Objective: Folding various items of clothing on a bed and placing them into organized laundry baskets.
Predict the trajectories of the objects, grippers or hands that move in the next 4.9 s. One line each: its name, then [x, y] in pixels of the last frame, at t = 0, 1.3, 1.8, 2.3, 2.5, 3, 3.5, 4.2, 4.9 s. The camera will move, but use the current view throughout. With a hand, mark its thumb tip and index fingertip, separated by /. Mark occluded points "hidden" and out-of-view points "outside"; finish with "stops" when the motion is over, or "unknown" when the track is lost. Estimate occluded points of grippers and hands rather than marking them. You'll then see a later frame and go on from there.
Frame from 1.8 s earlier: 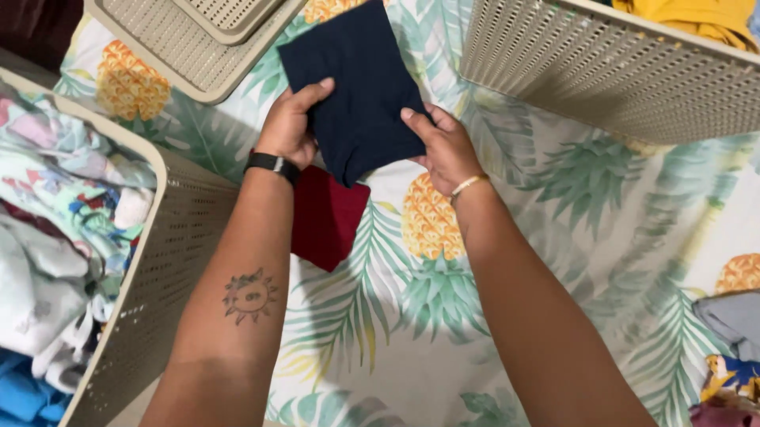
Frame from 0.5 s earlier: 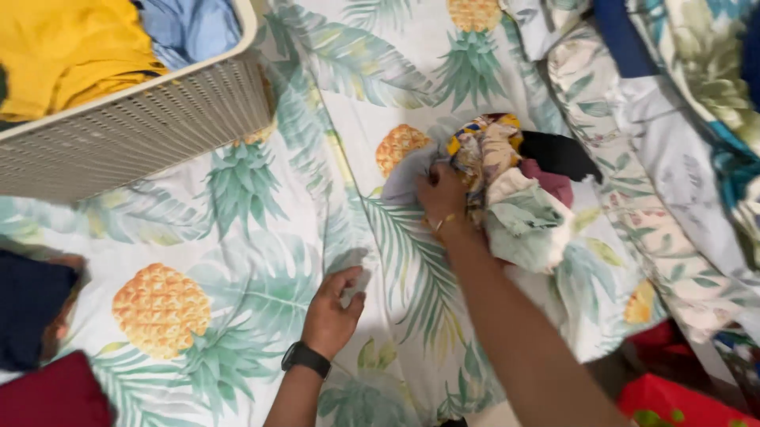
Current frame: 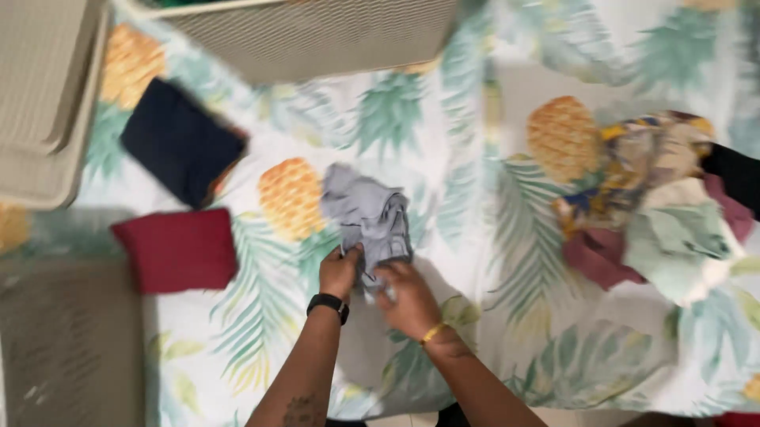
small grey T-shirt: [369, 219] [320, 175] [302, 265] [338, 220] [354, 205] [349, 176] [350, 211] [365, 222] [363, 199]
left hand: [358, 246]/[358, 251] [324, 148]/[322, 140] [210, 284]/[218, 272] [288, 153]/[286, 148] [309, 131]/[305, 119] [361, 285]/[343, 246] [300, 294]/[302, 287] [328, 323]/[316, 314] [300, 219]/[303, 211]
right hand: [381, 291]/[376, 271] [392, 176]/[392, 164] [429, 291]/[430, 276] [434, 204]/[432, 186] [437, 175]/[437, 165] [414, 258]/[409, 236] [448, 274]/[441, 263] [459, 283]/[454, 273] [451, 213]/[452, 208]

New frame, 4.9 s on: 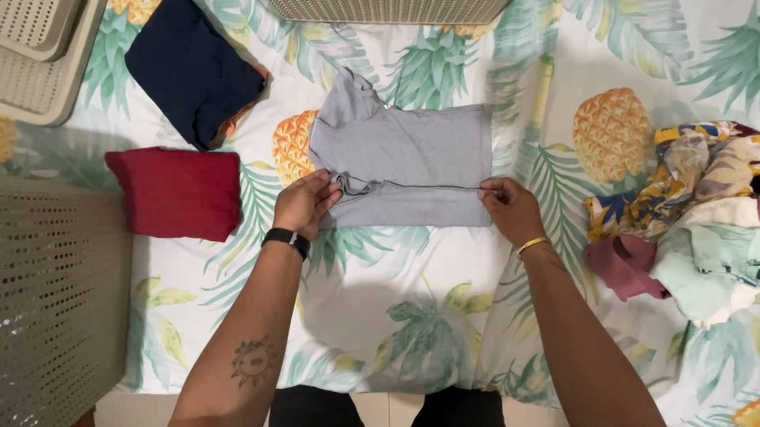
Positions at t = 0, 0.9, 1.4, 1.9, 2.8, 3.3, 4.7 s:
small grey T-shirt: [404, 164] [399, 183] [404, 198] [405, 202] [400, 193] [363, 199] [329, 159]
left hand: [322, 179]/[326, 172] [341, 111]/[334, 104] [326, 198]/[332, 192] [343, 174]/[332, 138] [430, 220]/[403, 174] [340, 200]/[331, 186] [320, 196]/[320, 176]
right hand: [481, 194]/[482, 189] [473, 134]/[475, 127] [489, 198]/[486, 187] [473, 175]/[488, 151] [457, 175]/[469, 166] [361, 227]/[362, 204] [324, 169]/[318, 163]

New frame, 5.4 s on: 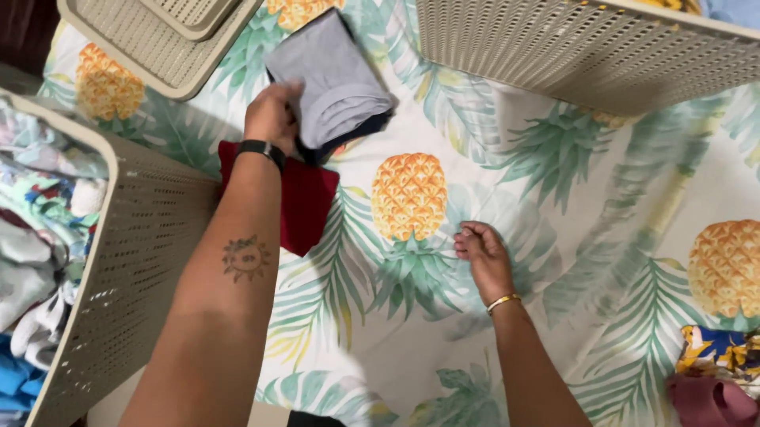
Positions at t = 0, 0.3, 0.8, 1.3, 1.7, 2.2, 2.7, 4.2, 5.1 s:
small grey T-shirt: [329, 83] [343, 114] stops
mint green baby garment: outside outside outside outside outside [595, 426] [573, 420] outside outside
left hand: [296, 86]/[292, 83] [295, 110]/[287, 98] [453, 251]/[463, 247] [555, 392]/[568, 370] [591, 423]/[596, 386] [552, 409]/[562, 349] [536, 365]/[541, 328] [753, 170]/[731, 110] [452, 321]/[449, 316]
right hand: [467, 232]/[462, 227] [432, 244]/[434, 232] outside outside outside [592, 400]/[567, 354] [582, 328]/[565, 302] [741, 238]/[720, 231] outside

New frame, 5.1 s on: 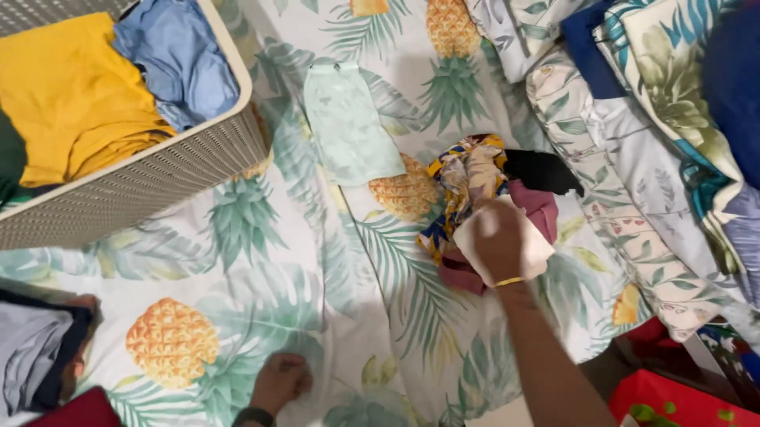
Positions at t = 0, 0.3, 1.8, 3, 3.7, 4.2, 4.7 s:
cream T-shirt with green collar: [505, 243] [506, 239] [289, 344] [313, 333] [283, 293] [271, 300] [201, 345]
left hand: [300, 364]/[299, 361] [321, 349]/[316, 338] [286, 366]/[291, 370] [233, 379]/[242, 361] [149, 321]/[148, 314] [224, 358]/[217, 353] [70, 336]/[69, 337]
right hand: [466, 215]/[478, 193] [510, 220]/[520, 203] [292, 376]/[278, 348] [371, 275]/[366, 268] [364, 236]/[370, 237] [335, 323]/[326, 296] [284, 311]/[285, 298]

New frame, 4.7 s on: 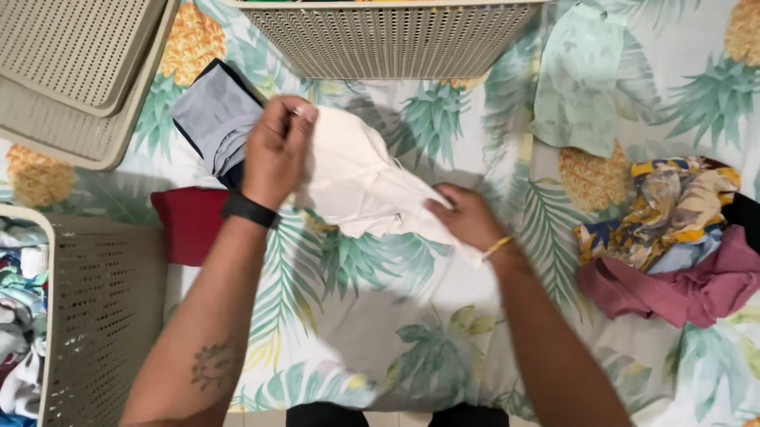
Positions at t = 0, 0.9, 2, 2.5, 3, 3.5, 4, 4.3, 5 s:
cream T-shirt with green collar: [368, 184] [406, 235] [415, 224] [412, 228] [416, 222] [416, 222] [414, 202] [415, 203] [411, 211]
left hand: [312, 110]/[307, 112] [311, 125]/[311, 127] [329, 204]/[335, 195] [338, 202]/[320, 171] [340, 238]/[326, 211] [336, 282]/[334, 274] [332, 203]/[326, 203] [332, 205]/[323, 202] [372, 250]/[372, 215]
right hand: [425, 205]/[428, 197] [501, 221]/[497, 195] [509, 190]/[505, 183] [501, 176]/[505, 154] [495, 261]/[497, 242] [509, 271]/[505, 262] [502, 207]/[505, 211] [503, 210]/[504, 207] [487, 228]/[512, 223]

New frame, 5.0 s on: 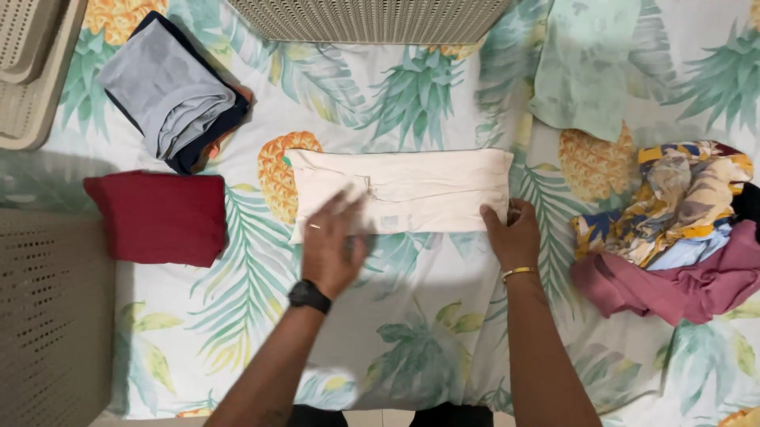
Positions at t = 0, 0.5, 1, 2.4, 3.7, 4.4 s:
cream T-shirt with green collar: [401, 192] [375, 190] [342, 186] [288, 145] [130, 64] [241, 78]
left hand: [358, 237]/[358, 198] [411, 189]/[412, 176] [324, 207]/[316, 166] [342, 195]/[340, 165] [123, 102]/[115, 96] [396, 207]/[400, 175]
right hand: [483, 209]/[511, 204] [435, 211]/[452, 192] [354, 235]/[351, 218] [314, 166]/[315, 152] [363, 195]/[365, 182] [755, 210]/outside

